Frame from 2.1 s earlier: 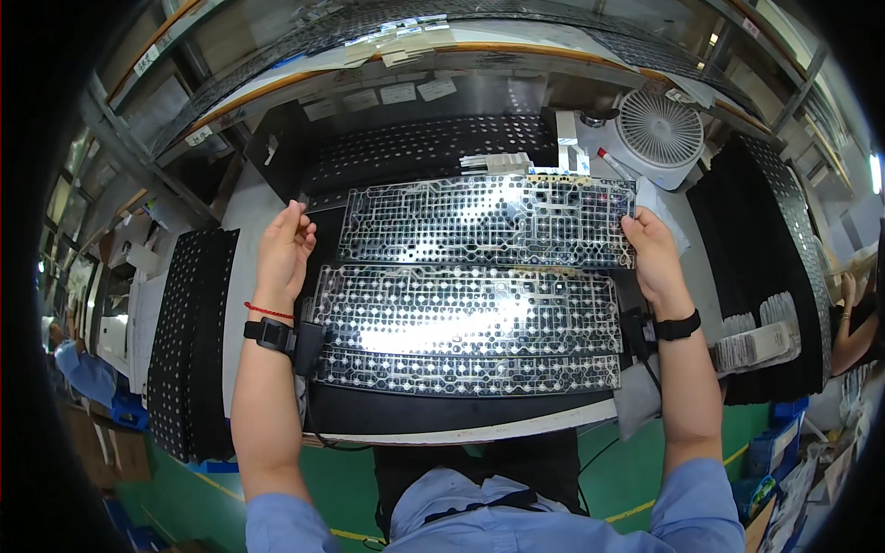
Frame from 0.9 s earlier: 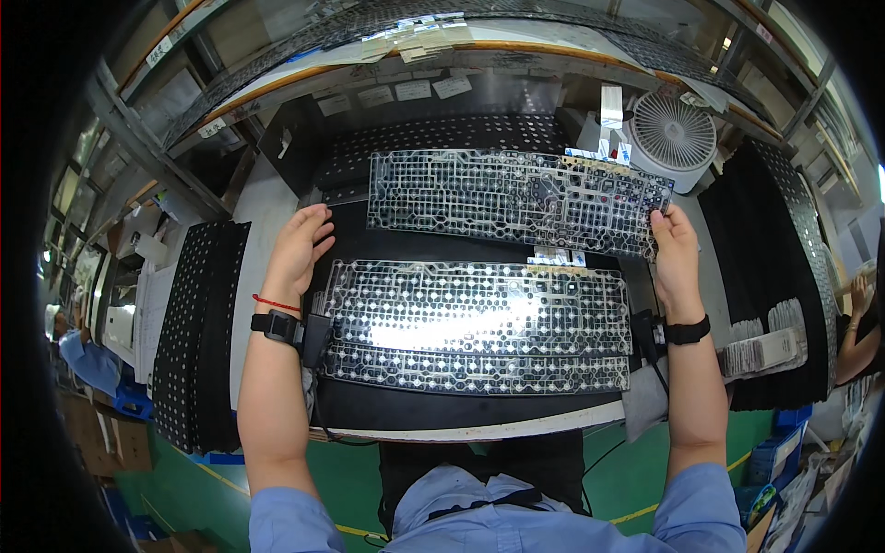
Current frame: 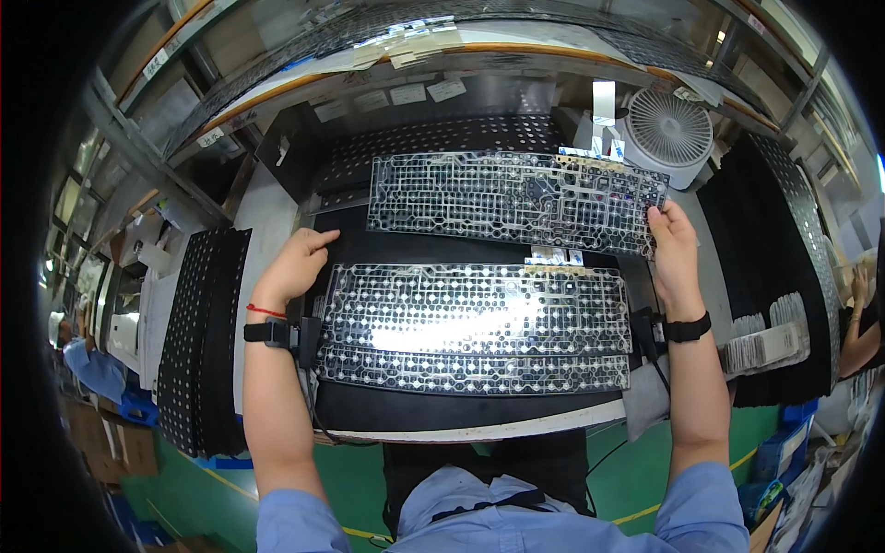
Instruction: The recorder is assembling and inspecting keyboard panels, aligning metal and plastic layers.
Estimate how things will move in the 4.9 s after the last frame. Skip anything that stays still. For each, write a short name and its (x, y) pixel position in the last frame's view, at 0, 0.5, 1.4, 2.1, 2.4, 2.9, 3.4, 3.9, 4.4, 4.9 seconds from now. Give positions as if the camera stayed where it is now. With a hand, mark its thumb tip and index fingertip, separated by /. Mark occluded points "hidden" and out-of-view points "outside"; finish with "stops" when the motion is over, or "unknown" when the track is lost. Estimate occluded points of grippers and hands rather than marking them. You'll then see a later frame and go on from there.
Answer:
left hand: (325, 252)/(337, 233) (336, 265)/(347, 243) (349, 243)/(324, 235) (287, 210)/(293, 212) (323, 248)/(332, 222) (316, 258)/(344, 232) (300, 215)/(303, 217) (343, 240)/(299, 219) (340, 234)/(302, 213) (259, 217)/(268, 215)

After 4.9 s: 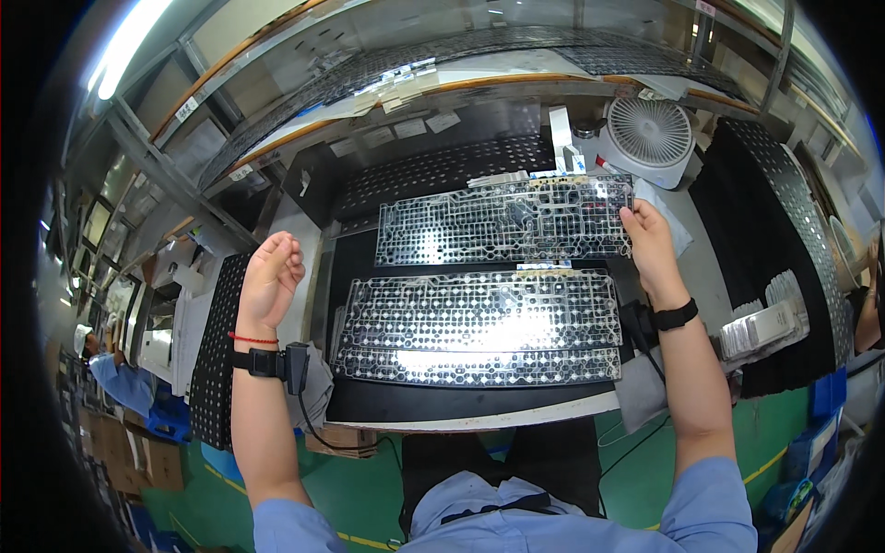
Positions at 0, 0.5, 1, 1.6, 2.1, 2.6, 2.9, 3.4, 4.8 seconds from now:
keyboard panel with silver face and black back: (505, 221) (502, 222) (502, 223) (501, 224) (502, 225) (505, 224) (506, 225) (501, 226) (487, 262)
left hand: (287, 240)/(294, 238) (357, 257)/(334, 253) (353, 257)/(331, 249) (305, 273)/(308, 273) (471, 415)/(476, 411) (477, 447)/(481, 433) (472, 465)/(496, 446) (309, 378)/(298, 365) (291, 214)/(302, 216)
right hand: (622, 210)/(612, 207) (620, 210)/(611, 208) (620, 210)/(610, 208) (618, 211)/(610, 209) (620, 209)/(611, 209) (618, 210)/(608, 210) (618, 211)/(607, 212) (612, 215)/(606, 222) (604, 230)/(597, 221)

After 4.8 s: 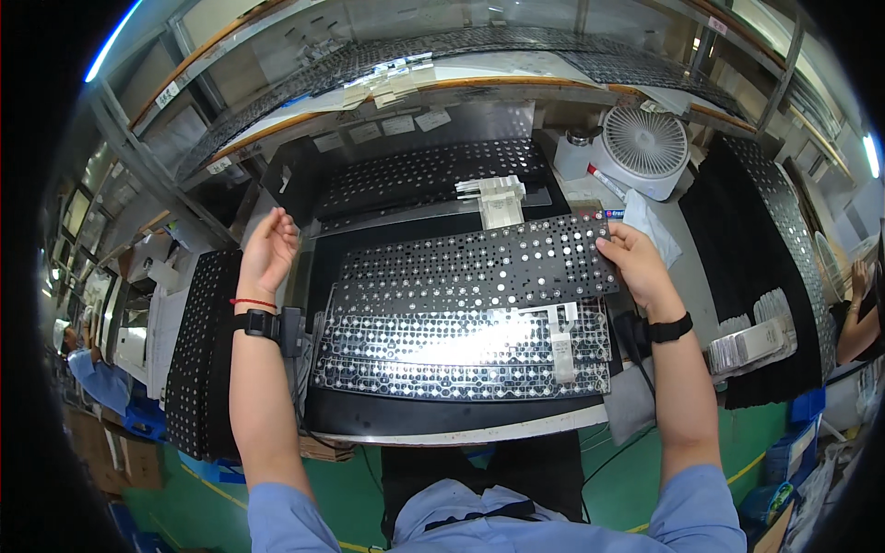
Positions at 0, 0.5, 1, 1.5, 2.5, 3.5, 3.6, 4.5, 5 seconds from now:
keyboard panel with silver face and black back: (474, 268) (481, 253) (455, 225) (430, 175) stops
keyboard panel with silver face and black back: (463, 336) (463, 336) (463, 336) (463, 336) (463, 336) (466, 270) (466, 268) (465, 246) (468, 241)
left hand: (272, 211)/(283, 213) (328, 239)/(350, 243) (319, 238)/(325, 237) (337, 256)/(337, 240) (300, 200)/(325, 193) (330, 234)/(351, 238) (334, 236)/(351, 242) (327, 233)/(337, 238) (325, 232)/(334, 239)
right hand: (598, 241)/(591, 232) (612, 235)/(605, 226) (610, 230)/(602, 217) (608, 226)/(596, 220) (584, 296)/(582, 274) (600, 248)/(595, 249) (600, 247)/(595, 248) (607, 235)/(603, 245) (615, 228)/(607, 239)

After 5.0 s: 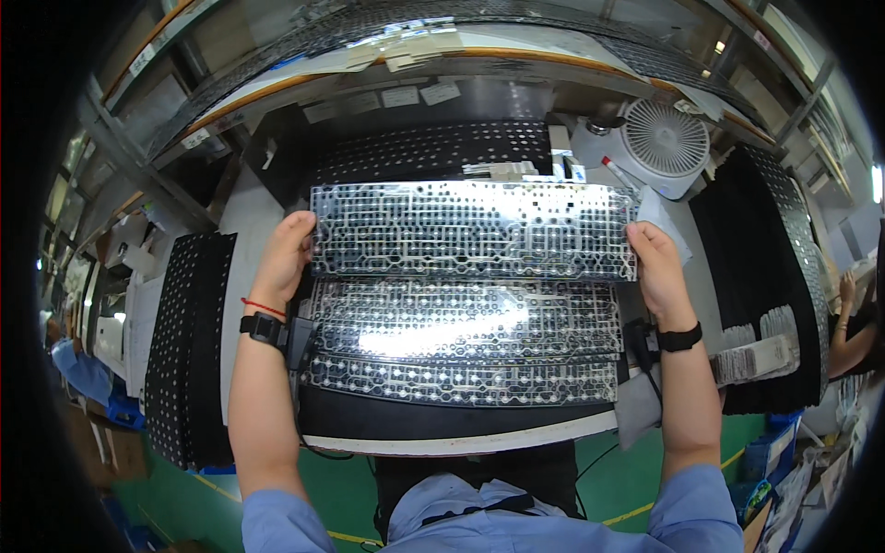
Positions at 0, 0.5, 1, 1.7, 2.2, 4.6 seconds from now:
keyboard panel with silver face and black back: (473, 229) (479, 241) (471, 220) (431, 154) (431, 154) hidden
keyboard panel with silver face and black back: (463, 319) (463, 319) (463, 319) (482, 299) (480, 245) (432, 148)
left hand: (311, 214)/(321, 222) (297, 208)/(313, 214) (310, 220)/(318, 214) (302, 211)/(318, 208) (325, 227)/(332, 235) (298, 211)/(312, 204)
right hand: (631, 227)/(622, 237) (642, 221)/(631, 230) (626, 234)/(624, 217) (612, 255)/(608, 253) (625, 234)/(619, 236) (598, 283)/(593, 268)

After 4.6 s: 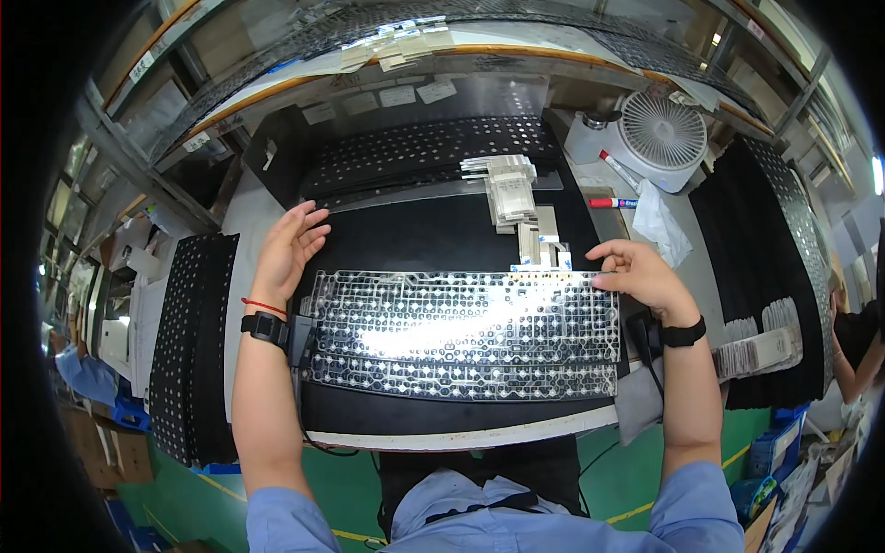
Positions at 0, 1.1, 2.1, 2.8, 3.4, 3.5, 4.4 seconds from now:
keyboard panel with silver face and black back: (466, 317) (476, 272) (464, 217) (468, 232) (467, 230) (464, 231) (463, 204)
left hand: (297, 211)/(312, 204) (324, 226)/(333, 230) (311, 218)/(319, 221) (320, 222)/(329, 209) (319, 224)/(325, 223) (317, 224)/(323, 222) (295, 209)/(301, 202)
right hand: (596, 277)/(591, 263) (614, 235)/(611, 239) (619, 227)/(614, 233) (619, 235)/(621, 220) (618, 233)/(620, 209) (616, 235)/(616, 210) (639, 223)/(628, 215)

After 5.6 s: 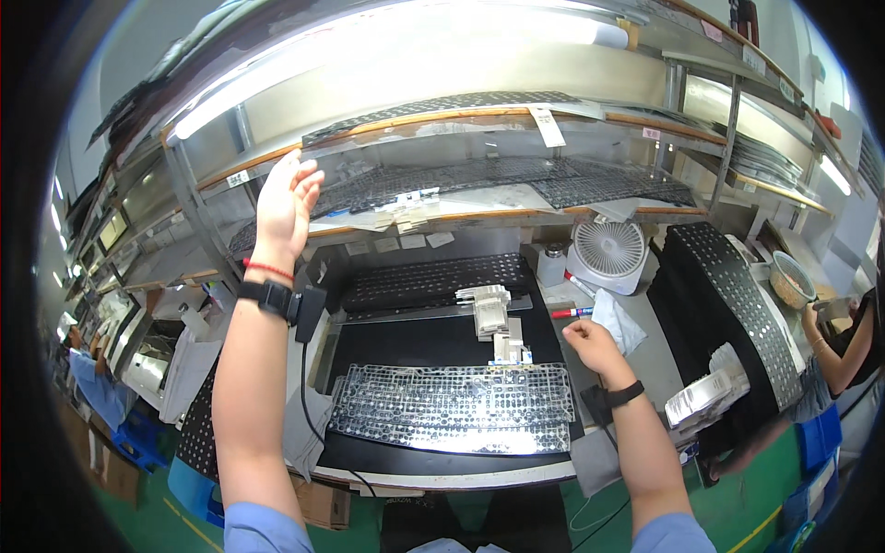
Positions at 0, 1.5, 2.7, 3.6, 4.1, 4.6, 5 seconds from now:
keyboard panel with silver face and black back: (456, 395) (450, 337) (453, 348) (465, 346) (463, 338) (470, 328) (456, 328)
left hand: (294, 162)/(306, 154) (345, 321)/(351, 330) (360, 335)/(363, 337) (434, 491)/(439, 494) (342, 298)/(351, 297) (348, 320)/(358, 328) (332, 309)/(345, 313)
right hand: (566, 332)/(567, 331) (572, 323)/(567, 331) (572, 323)/(568, 331) (569, 322)/(563, 328) (573, 317)/(565, 323) (576, 317)/(569, 322) (588, 314)/(582, 315)

